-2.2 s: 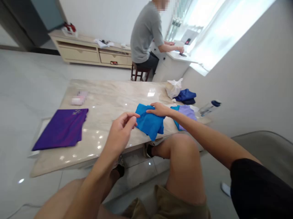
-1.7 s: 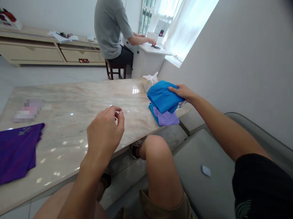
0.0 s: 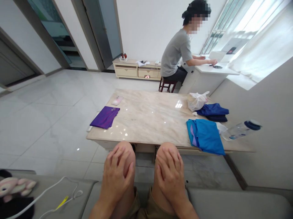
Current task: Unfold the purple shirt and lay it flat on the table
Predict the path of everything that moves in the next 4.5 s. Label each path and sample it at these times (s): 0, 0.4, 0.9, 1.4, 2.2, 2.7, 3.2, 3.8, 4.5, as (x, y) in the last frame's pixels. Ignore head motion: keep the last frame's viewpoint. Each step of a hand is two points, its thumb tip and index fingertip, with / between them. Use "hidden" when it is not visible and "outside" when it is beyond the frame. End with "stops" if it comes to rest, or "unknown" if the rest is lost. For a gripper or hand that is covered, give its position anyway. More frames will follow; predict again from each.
left hand: (129, 162)/(131, 150) (131, 169)/(134, 156) (143, 164)/(143, 149) (138, 173)/(136, 155) (127, 172)/(123, 155) stops
right hand: (161, 165)/(155, 155) (168, 173)/(159, 168) (167, 168)/(159, 170) (170, 174)/(162, 173) (176, 175)/(168, 173) (178, 176)/(169, 174) stops

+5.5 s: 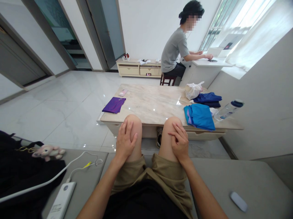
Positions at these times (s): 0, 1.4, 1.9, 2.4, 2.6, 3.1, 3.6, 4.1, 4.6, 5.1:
purple sports shirt: (114, 105) (116, 102) (119, 101) (147, 96) (151, 108) (149, 110) stops
left hand: (135, 133)/(132, 121) (119, 109)/(117, 108) (114, 97)/(115, 98) unknown
right hand: (174, 135)/(168, 134) (172, 138)/(169, 131) (168, 129)/(164, 126) (151, 94)/(152, 88) (156, 97)/(155, 96) (148, 101)/(150, 103) (152, 98)/(150, 100) (153, 99)/(152, 102) (151, 100)/(151, 102) (158, 105)/(158, 106)

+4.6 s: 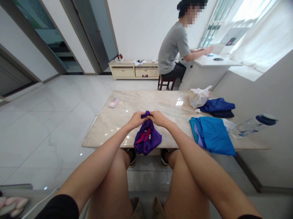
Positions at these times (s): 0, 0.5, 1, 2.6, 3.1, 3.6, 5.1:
purple sports shirt: (147, 136) (147, 136) (145, 109) (148, 106) (147, 125) (146, 127) (143, 134)
left hand: (148, 119)/(147, 120) (142, 119)/(141, 120) (110, 101)/(108, 100) (110, 96)/(112, 100) (129, 148)/(128, 141) (136, 134)/(131, 131) (155, 132)/(161, 130)
right hand: (148, 117)/(148, 119) (158, 123)/(158, 124) (185, 100)/(184, 96) (185, 100)/(183, 100) (171, 130)/(173, 131) unknown

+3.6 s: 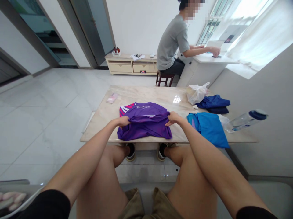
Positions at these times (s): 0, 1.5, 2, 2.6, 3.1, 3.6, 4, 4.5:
purple sports shirt: (145, 122) (144, 128) (145, 126) (140, 132) (142, 122) (142, 121) (149, 125) (149, 127)
left hand: (136, 128)/(131, 125) (156, 125)/(161, 124) (143, 106)/(143, 113) (143, 110)/(143, 108) (142, 104)/(145, 105) (123, 94)/(128, 96) (131, 103)/(133, 107) (137, 107)/(134, 112)

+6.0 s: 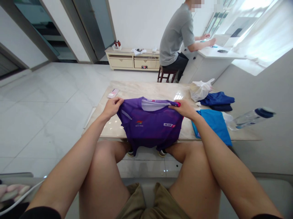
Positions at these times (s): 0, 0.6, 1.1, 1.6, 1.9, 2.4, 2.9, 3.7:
purple sports shirt: (150, 125) (149, 124) (148, 123) (149, 127) (145, 124) (147, 125) (146, 127) (148, 118)
left hand: (125, 100)/(124, 104) (131, 108)/(130, 109) (118, 97)/(120, 100) (92, 99)/(88, 112) (99, 109)/(96, 117) (125, 114)/(123, 109) (133, 118)/(132, 113) (133, 101)/(131, 97)
right hand: (168, 106)/(173, 109) (175, 98)/(175, 103) (180, 96)/(180, 102) (208, 95)/(199, 102) (195, 104)/(193, 110) (164, 110)/(164, 108) (163, 119)/(161, 114) (159, 103)/(160, 99)

